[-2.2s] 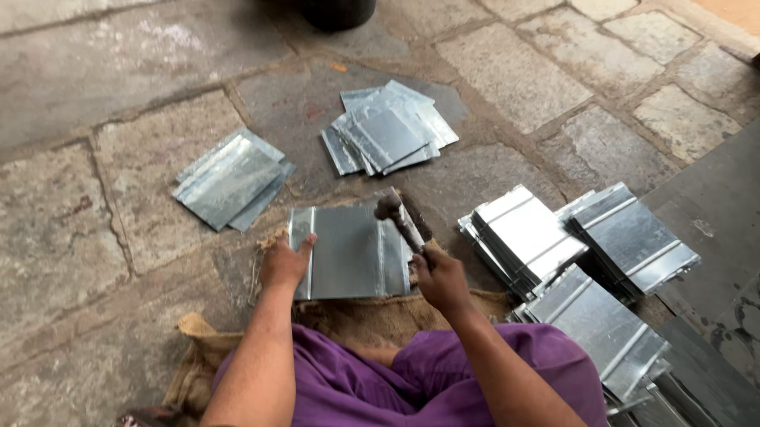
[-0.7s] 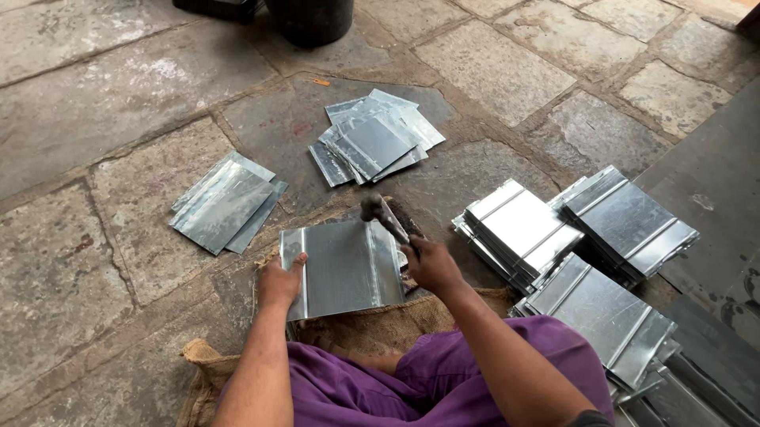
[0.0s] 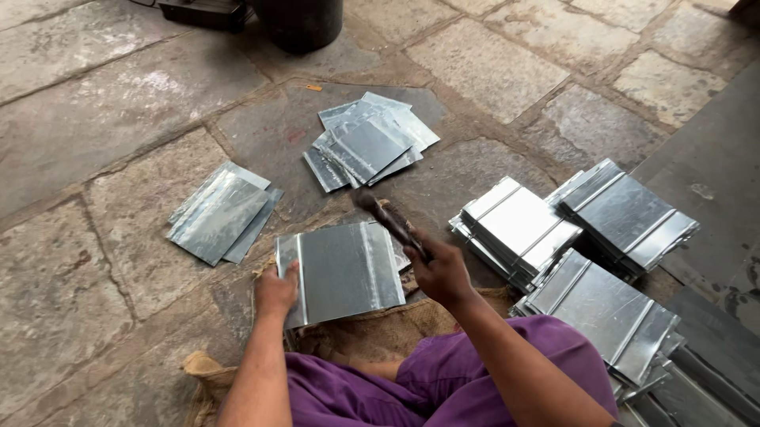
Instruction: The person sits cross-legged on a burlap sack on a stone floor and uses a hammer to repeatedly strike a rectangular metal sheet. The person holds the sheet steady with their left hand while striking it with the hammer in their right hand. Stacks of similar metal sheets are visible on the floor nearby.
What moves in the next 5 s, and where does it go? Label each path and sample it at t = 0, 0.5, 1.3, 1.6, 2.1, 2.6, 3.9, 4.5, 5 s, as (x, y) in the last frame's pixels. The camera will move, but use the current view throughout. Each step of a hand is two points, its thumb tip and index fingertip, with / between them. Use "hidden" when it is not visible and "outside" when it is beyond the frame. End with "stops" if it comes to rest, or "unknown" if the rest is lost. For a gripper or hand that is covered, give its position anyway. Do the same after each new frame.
hammer with dark handle: (392, 223) (394, 224) (449, 209) (402, 228) (410, 219) (395, 222) (411, 253) (436, 259) (426, 250)
rectangular ridged metal sheet: (338, 272) (337, 268) (341, 272) (338, 269) (337, 267) (338, 267) (329, 256) (325, 253) (318, 249)
left hand: (297, 260)/(287, 268) (291, 257)/(283, 270) (297, 259)/(288, 272) (292, 254)/(285, 266) (297, 258)/(286, 264) (311, 263)/(283, 271) (298, 257)/(279, 270) (294, 255)/(269, 270) (277, 256)/(271, 264)
right hand: (408, 247)/(408, 233) (407, 254)/(406, 249) (445, 252)/(440, 239) (419, 258)/(419, 250) (426, 258)/(424, 250) (411, 253)/(410, 253) (425, 281)/(424, 275) (434, 288)/(431, 277) (444, 283)/(448, 275)

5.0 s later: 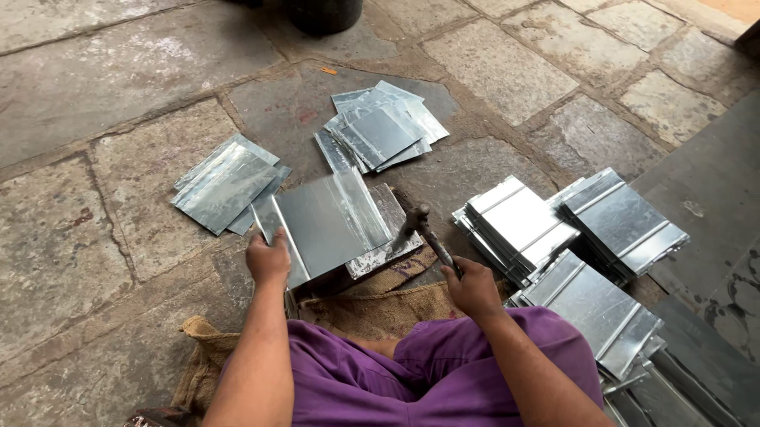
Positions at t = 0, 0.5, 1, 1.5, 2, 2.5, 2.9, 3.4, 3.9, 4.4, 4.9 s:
hammer with dark handle: (429, 236) (470, 212) (511, 213) (432, 228) (446, 185) (411, 204) (435, 179) (439, 223) (463, 224) (464, 220) (458, 219)
rectangular ridged metal sheet: (322, 225) (345, 236) (346, 236) (346, 236) (345, 238) (342, 240) (340, 237) (316, 233) (324, 235) (368, 232) (355, 226)
left hand: (281, 228)/(274, 236) (275, 247)/(267, 214) (309, 242)/(285, 249) (308, 240)/(276, 241) (306, 241)/(279, 240) (306, 242)/(283, 246) (303, 238)/(270, 237) (276, 238)/(263, 249) (286, 250)/(282, 255) (308, 254)/(295, 279) (308, 243)/(312, 255)
right hand: (443, 269)/(448, 262) (469, 246)/(469, 245) (485, 244)/(486, 227) (434, 264)/(434, 259) (436, 226)/(436, 217) (416, 235)/(415, 235) (438, 226)/(438, 219) (447, 249)/(450, 245) (460, 245)/(454, 249) stops

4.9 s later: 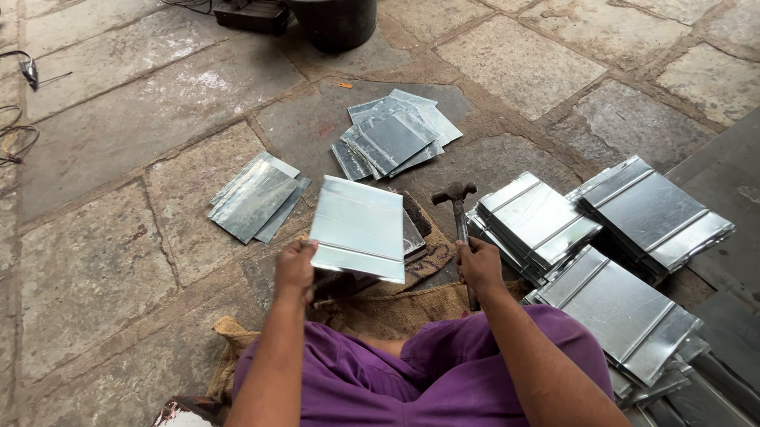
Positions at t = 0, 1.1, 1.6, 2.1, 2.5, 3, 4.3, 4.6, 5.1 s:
hammer with dark handle: (460, 217) (465, 214) (413, 232) (596, 205) (405, 217) (422, 209) (449, 211) (445, 166) (407, 223)
rectangular ridged metal sheet: (357, 229) (354, 248) (353, 248) (335, 245) (334, 246) (337, 244) (341, 242) (337, 239) (336, 236)
left hand: (312, 246)/(316, 257) (379, 229)/(349, 199) (313, 247)/(297, 258) (300, 238)/(276, 246) (298, 235)/(276, 246) (300, 237)/(282, 251) (302, 236)/(287, 253) (300, 234)/(288, 253) (306, 231)/(280, 248)
right hand: (457, 243)/(453, 246) (458, 238)/(455, 243) (428, 254)/(431, 248) (531, 201)/(526, 199) (421, 250)/(424, 246) (419, 242)/(421, 236) (444, 238)/(439, 232) (454, 217)/(453, 219) (420, 255)/(424, 250)

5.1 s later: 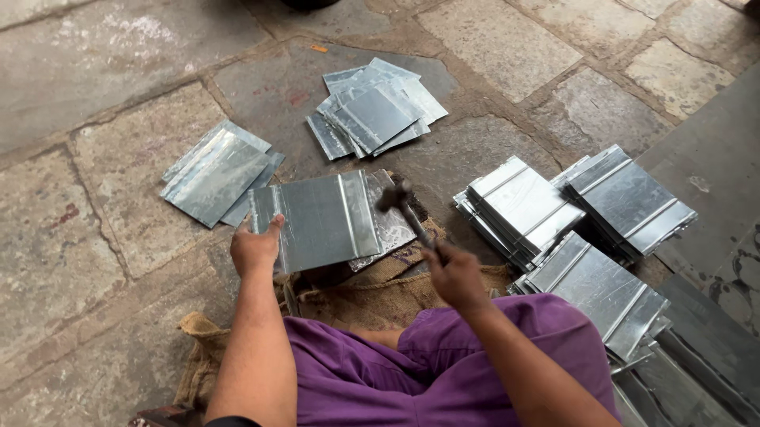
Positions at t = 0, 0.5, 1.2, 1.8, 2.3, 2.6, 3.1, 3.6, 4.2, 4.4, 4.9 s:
hammer with dark handle: (410, 216) (422, 228) (409, 235) (430, 218) (413, 210) (411, 215) (407, 237) (406, 208) (423, 228) (418, 226) (444, 216)
rectangular ridged metal sheet: (315, 222) (315, 223) (316, 223) (319, 228) (318, 227) (318, 227) (321, 226) (324, 231) (319, 210) (327, 200) (342, 235)
left hand: (284, 216)/(249, 234) (282, 218)/(251, 231) (284, 216)/(247, 229) (286, 218)/(251, 230) (285, 218)/(250, 230) (286, 220)/(251, 230) (289, 219)/(254, 228) (292, 223)/(258, 228) (277, 215)/(271, 219) (290, 226)/(289, 228) (289, 235)/(271, 239)
right hand: (425, 251)/(425, 245) (432, 254)/(431, 244) (428, 262)/(427, 259) (449, 257)/(448, 250) (426, 238)/(426, 237) (422, 246)/(421, 239) (426, 264)/(427, 259) (422, 234)/(420, 227) (427, 255)/(434, 250) (426, 256)/(432, 246) (442, 241)/(447, 244)

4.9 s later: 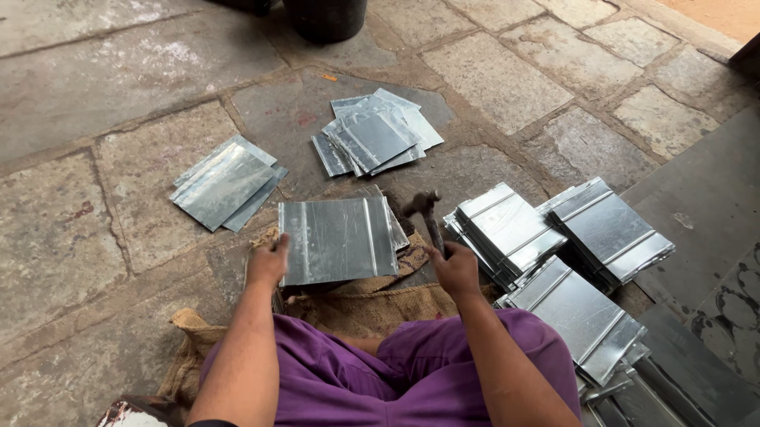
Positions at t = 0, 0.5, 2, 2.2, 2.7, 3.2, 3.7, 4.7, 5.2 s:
hammer with dark handle: (431, 224) (415, 222) (390, 229) (447, 207) (438, 217) (435, 215) (440, 208) (437, 206) (419, 201)
rectangular ridged metal sheet: (336, 241) (314, 225) stops
left hand: (287, 237)/(270, 241) (280, 232)/(269, 235) (279, 224)/(244, 226) (282, 227)/(253, 226) (284, 226)/(258, 229) (285, 226)/(251, 225) (286, 227)/(253, 223) stops
right hand: (428, 247)/(433, 251) (424, 250)/(426, 241) (398, 250)/(400, 242) (423, 239)/(425, 230) (419, 245)/(425, 228) (420, 245)/(423, 230) (424, 240)/(431, 219) (420, 241)/(420, 228) (417, 237)/(422, 220)

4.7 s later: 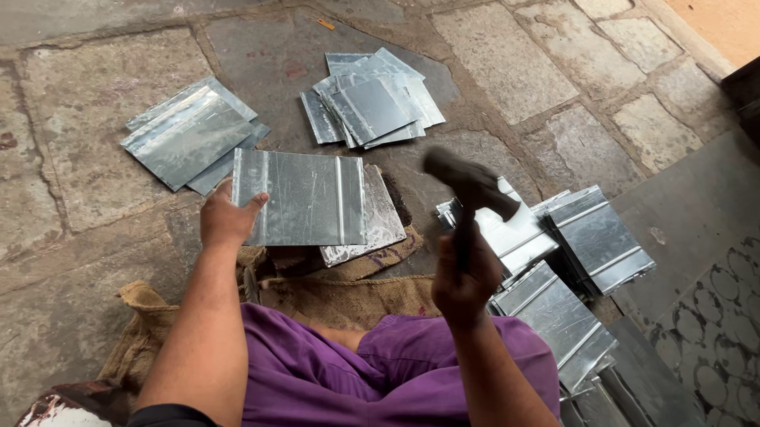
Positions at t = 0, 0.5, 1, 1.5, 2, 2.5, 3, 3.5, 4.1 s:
hammer with dark handle: (465, 209) (443, 198) (449, 191) (430, 196) (437, 196) (428, 197) (424, 193) (410, 199) (433, 188)
right hand: (440, 246)/(442, 231) (434, 240)/(443, 220) (436, 233)/(439, 217) (426, 236)/(427, 224) (429, 237)/(433, 222) (424, 232)/(425, 217) (424, 227)/(425, 217) (413, 231)/(417, 216) (428, 228)/(432, 213)

